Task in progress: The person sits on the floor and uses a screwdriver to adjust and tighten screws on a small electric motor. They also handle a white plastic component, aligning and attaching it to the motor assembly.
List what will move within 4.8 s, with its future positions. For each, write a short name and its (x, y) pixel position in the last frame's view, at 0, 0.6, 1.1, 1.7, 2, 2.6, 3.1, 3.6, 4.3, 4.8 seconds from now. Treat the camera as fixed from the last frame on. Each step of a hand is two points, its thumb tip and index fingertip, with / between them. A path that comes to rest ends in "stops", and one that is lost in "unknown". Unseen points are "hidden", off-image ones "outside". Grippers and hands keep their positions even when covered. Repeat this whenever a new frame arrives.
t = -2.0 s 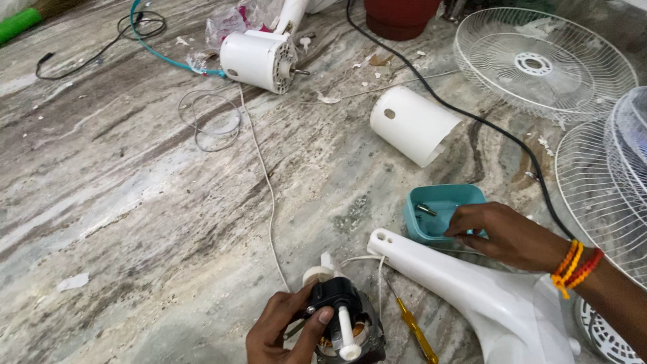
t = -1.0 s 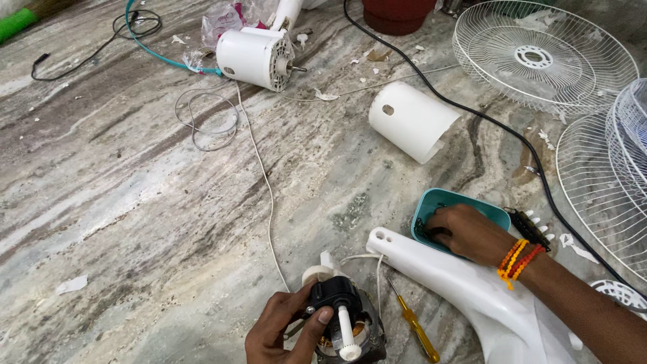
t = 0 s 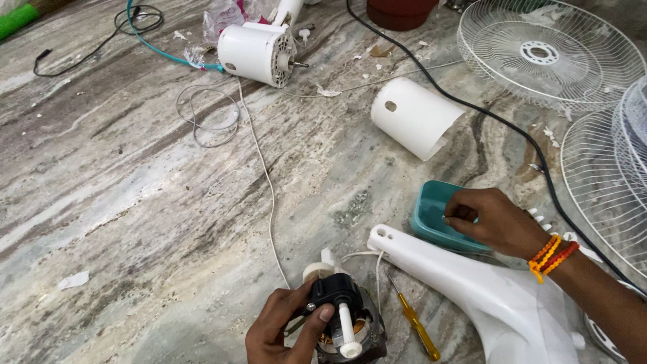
small electric motor with black gearbox: (342, 315) (340, 315) (340, 314) (344, 316) (347, 323) (344, 325) stops
small metal screw: (445, 217) hidden hidden hidden (391, 299) hidden hidden hidden (361, 304) (354, 298)
left hand: (323, 307)/(314, 277) (323, 308)/(311, 277) (323, 305)/(312, 277) (331, 307)/(315, 268) (334, 310)/(319, 272) (334, 312)/(317, 274) (338, 314)/(321, 275) (338, 315)/(321, 275) (338, 314)/(321, 279) (332, 313)/(311, 282)
right hand: (447, 224)/(454, 221) (469, 212)/(464, 206) (466, 219)/(466, 217) (451, 231)/(442, 229) (398, 313)/(393, 306) (376, 317)/(369, 304) (365, 322)/(360, 311) (370, 313)/(365, 305) (373, 317)/(367, 304) (420, 336)/(425, 328)

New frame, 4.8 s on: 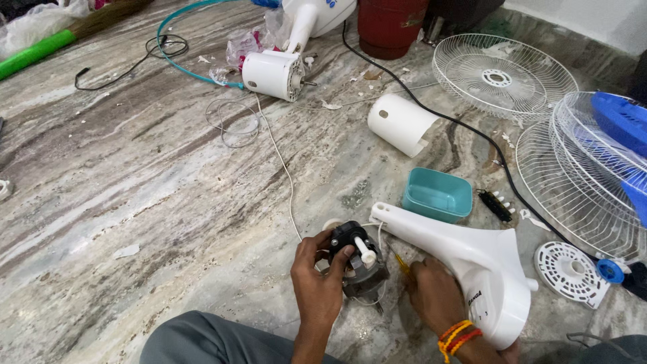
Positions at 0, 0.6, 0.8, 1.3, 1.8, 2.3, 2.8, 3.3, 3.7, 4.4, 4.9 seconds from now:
small electric motor with black gearbox: (359, 260) (348, 253) (348, 252) (349, 254) stops
yellow-handled screwdriver: (404, 267) (395, 260) (391, 262) (388, 260) (387, 259) (379, 247) stops
left hand: (350, 249)/(333, 231) (336, 242)/(319, 229) (336, 242)/(318, 229) (338, 243)/(320, 231) (339, 242)/(321, 230) (341, 245)/(326, 234) stops
right hand: (413, 285)/(417, 279) (394, 270)/(400, 261) (390, 273)/(391, 258) (387, 270)/(388, 255) (386, 269)/(390, 260) (385, 245)/(400, 244) (395, 268)/(393, 255) (386, 255)/(393, 251) (392, 255)/(398, 255) (383, 254)/(396, 255) (383, 254)/(393, 252)

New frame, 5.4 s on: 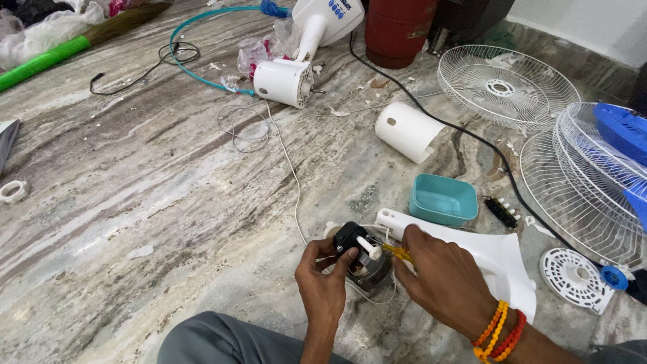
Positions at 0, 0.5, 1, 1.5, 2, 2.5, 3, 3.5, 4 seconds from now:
left hand: (353, 250)/(339, 242) (353, 251)/(341, 245) (356, 253)/(341, 230) stops
right hand: (397, 262)/(410, 249) (390, 256)/(402, 269) (404, 270)/(404, 262) (387, 249)/(400, 265) (399, 262)/(409, 261) (396, 242)/(395, 262) (410, 273)/(398, 253) (389, 248)/(404, 268) (398, 259)/(403, 253)

